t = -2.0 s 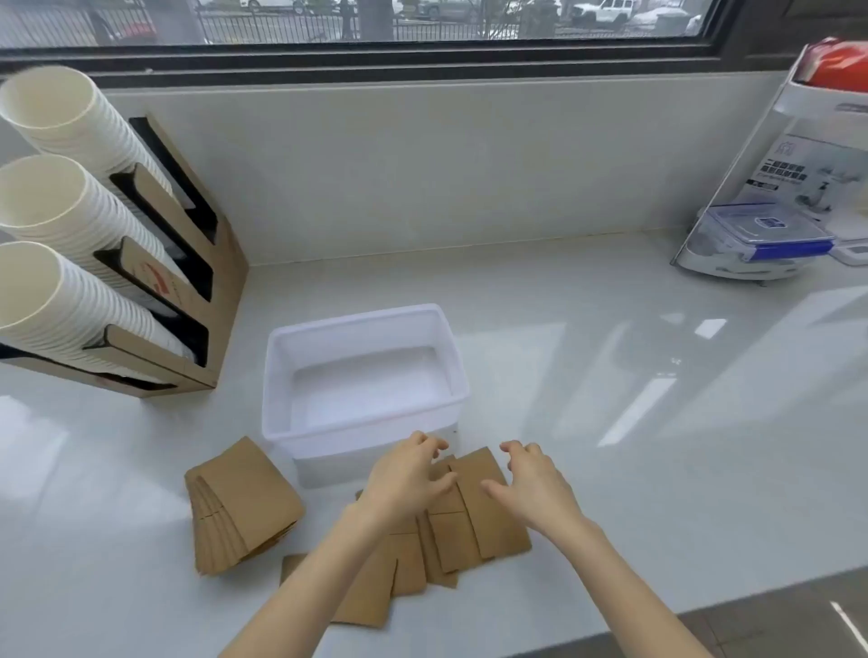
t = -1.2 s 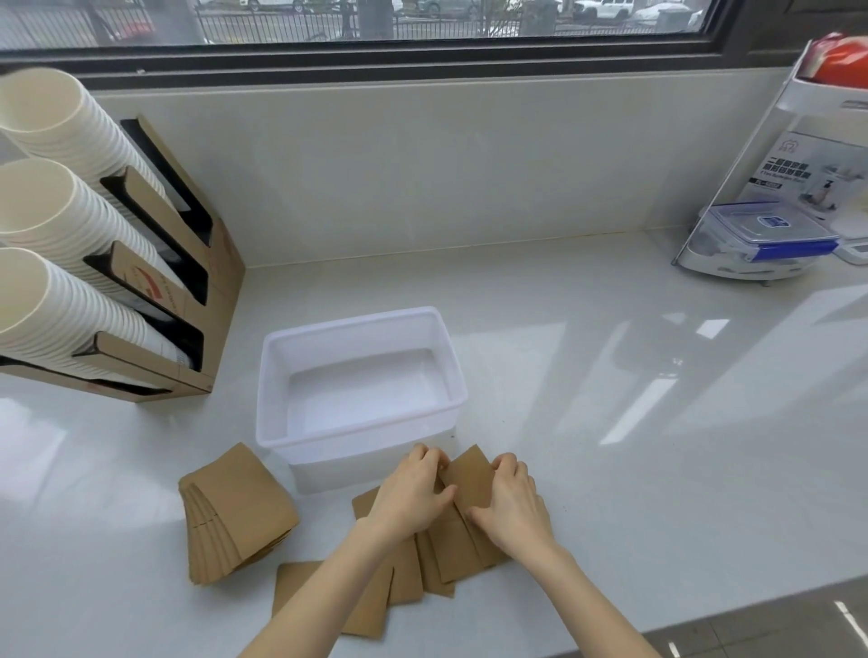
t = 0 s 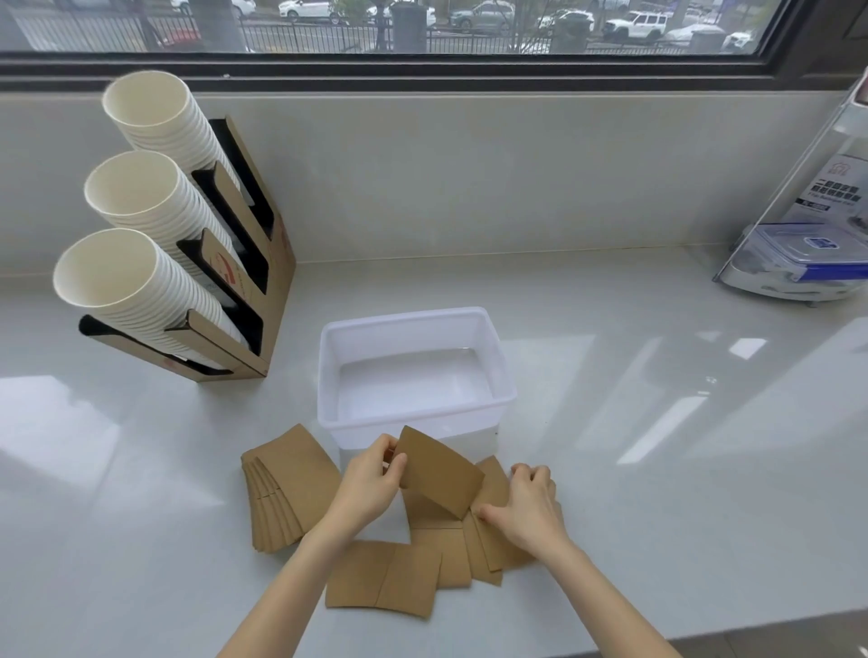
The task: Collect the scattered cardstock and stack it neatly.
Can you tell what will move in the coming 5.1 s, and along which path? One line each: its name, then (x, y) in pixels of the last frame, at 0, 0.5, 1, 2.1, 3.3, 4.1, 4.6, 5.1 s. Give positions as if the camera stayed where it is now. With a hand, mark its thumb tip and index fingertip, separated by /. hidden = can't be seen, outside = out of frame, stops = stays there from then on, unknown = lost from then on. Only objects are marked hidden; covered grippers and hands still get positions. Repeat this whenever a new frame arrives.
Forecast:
brown cardstock sleeve: (438, 471) (415, 468) (401, 459) hidden hidden hidden hidden hidden
brown cardstock sleeve: (496, 516) (489, 490) (486, 455) (374, 471) (354, 457) hidden hidden hidden
brown cardstock sleeve: (439, 540) (439, 540) (439, 540) (439, 540) (455, 474) (392, 474) (374, 463) (366, 461)
brown cardstock sleeve: (479, 554) (479, 554) (479, 554) (479, 554) (479, 554) (479, 554) (479, 554) (468, 531)
left hand: (404, 448)/(412, 459) (379, 451)/(386, 454) (362, 444)/(369, 447) (347, 457)/(351, 453) (328, 445)/(332, 437) (362, 447)/(361, 434) (344, 448)/(344, 441) (328, 444)/(331, 435)
right hand: (476, 501)/(509, 473) (512, 470)/(506, 455) (515, 429)/(508, 420) (433, 447)/(429, 439) (458, 423)/(441, 411) (385, 432)/(369, 410) (417, 427)/(411, 418) (451, 502)/(494, 454)

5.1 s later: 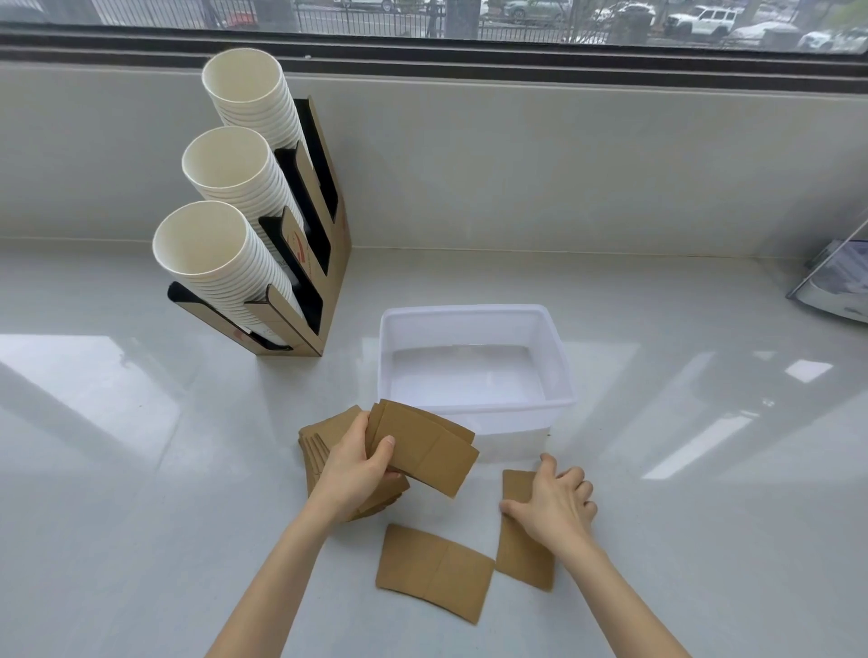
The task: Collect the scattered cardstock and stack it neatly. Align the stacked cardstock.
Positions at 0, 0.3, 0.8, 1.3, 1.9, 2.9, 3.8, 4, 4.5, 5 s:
brown cardstock sleeve: (522, 530) (523, 516) (490, 471) (439, 466) (396, 449) (400, 446) (395, 440) (382, 438) hidden hidden
brown cardstock sleeve: (434, 571) (434, 571) (434, 571) (434, 571) (434, 571) (443, 527) (446, 510) (433, 469) (421, 451) (471, 462)
left hand: (390, 428)/(394, 419) (385, 429)/(388, 421) (391, 429)/(396, 425) (408, 432)/(405, 429) (359, 432)/(350, 417) (358, 431)/(350, 418) (354, 430)/(347, 415) (365, 434)/(362, 420) (395, 441)/(390, 424) (441, 456)/(442, 438)
right hand: (501, 499)/(547, 456) (533, 480)/(539, 434) (483, 421)/(469, 406) (424, 414)/(415, 404) (429, 463)/(440, 446) (444, 545)/(448, 493) (450, 527)/(439, 468) (432, 491)/(434, 425) (421, 479)/(425, 408) (496, 451)/(513, 392)

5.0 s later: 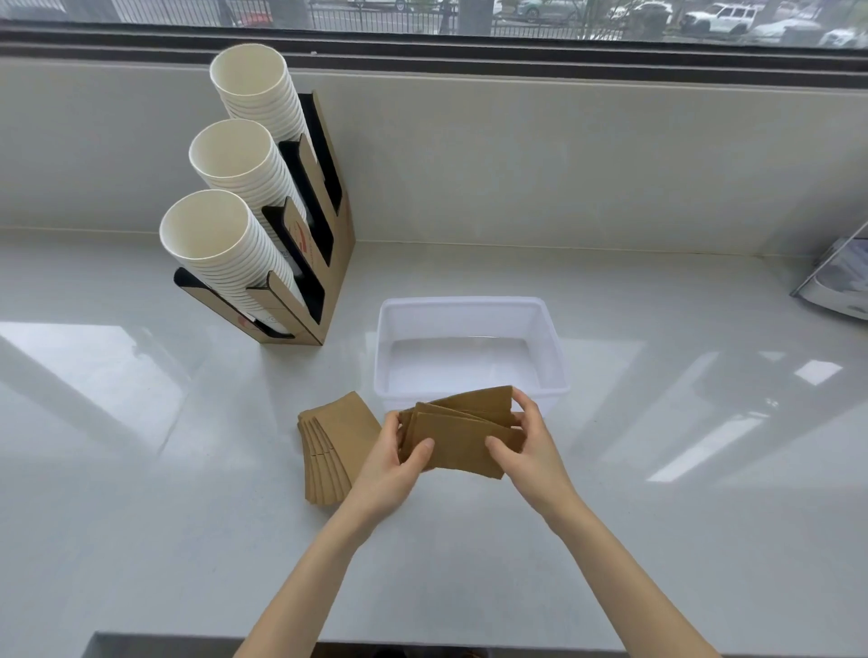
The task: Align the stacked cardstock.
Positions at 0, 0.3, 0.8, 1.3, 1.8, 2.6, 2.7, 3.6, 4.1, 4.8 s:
brown cardstock sleeve: (458, 442) (484, 471) (487, 479) (483, 480) (470, 441) (352, 426) (349, 422) (343, 430) (343, 431) hidden
stack of brown cardstock sleeves: (338, 446) (338, 446) (338, 446) (338, 446) (338, 446) (338, 446) (338, 446) (308, 456) stops
left hand: (432, 439)/(433, 421) (450, 464)/(450, 437) (457, 483)/(447, 451) (457, 481)/(452, 458) (441, 437)/(443, 428) (341, 400)/(328, 383) (337, 396)/(324, 380) (335, 408)/(286, 419) (344, 423)/(307, 414) (334, 453)/(314, 429)
right hand: (486, 436)/(505, 379) (506, 465)/(527, 396) (516, 487)/(512, 443) (507, 487)/(511, 439) (488, 453)/(495, 426) (378, 426)/(379, 413) (373, 424)/(377, 413) (356, 440)/(361, 421) (351, 435)/(349, 429) (336, 465)/(346, 429)

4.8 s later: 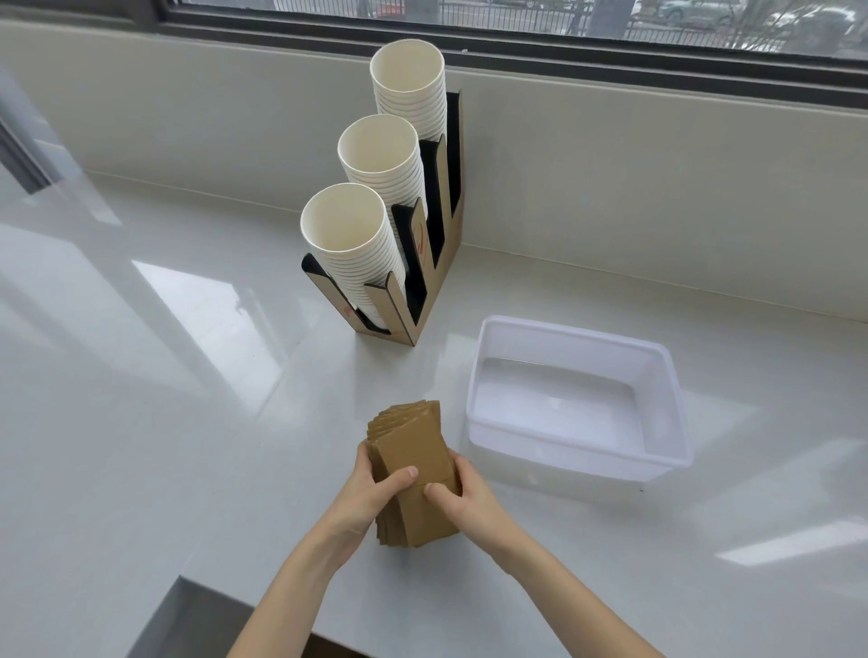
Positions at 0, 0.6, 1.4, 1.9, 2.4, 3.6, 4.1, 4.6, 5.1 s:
stack of brown cardstock sleeves: (411, 475) (500, 480) (531, 498) (526, 499) (526, 504) (491, 508) (487, 513) (487, 517) (514, 515)
left hand: (421, 472)/(401, 437) (497, 514)/(486, 442) (530, 557)/(519, 454) (517, 532)/(503, 429) (524, 536)/(514, 451) (472, 537)/(451, 451) (465, 555)/(442, 452) (457, 553)/(446, 458) (486, 550)/(468, 450)
right hand: (419, 483)/(430, 444) (501, 522)/(520, 445) (508, 545)/(542, 463) (509, 542)/(537, 463) (506, 547)/(536, 466) (501, 543)/(540, 451) (501, 555)/(547, 461) (507, 552)/(544, 465) (529, 556)/(566, 472)

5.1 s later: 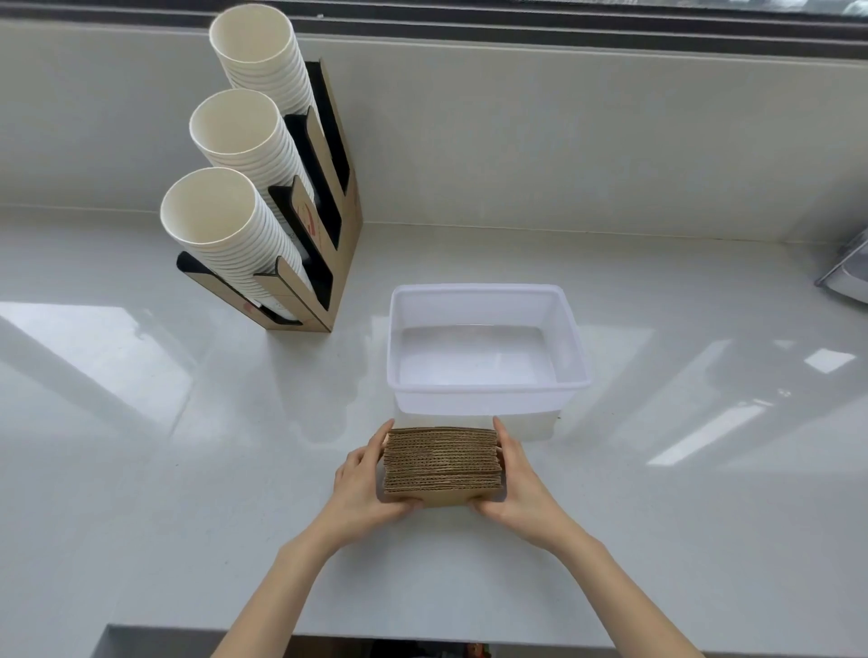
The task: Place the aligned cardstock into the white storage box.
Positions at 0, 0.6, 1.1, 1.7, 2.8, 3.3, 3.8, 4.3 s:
stack of brown cardstock sleeves: (441, 464) (446, 453) (453, 409) (439, 409) (458, 327) (442, 340) (429, 356) (419, 357)
left hand: (424, 504)/(397, 418) (426, 470)/(411, 406) (441, 425)/(411, 368) (415, 404)/(408, 372) (429, 281)/(426, 278) (392, 314)/(389, 311) stops
right hand: (468, 500)/(490, 417) (469, 486)/(480, 436) (479, 441)/(475, 405) (468, 439)/(464, 416) (451, 310)/(437, 328) (435, 327)/(442, 342) (416, 335)/(439, 350) (404, 324)/(414, 348)

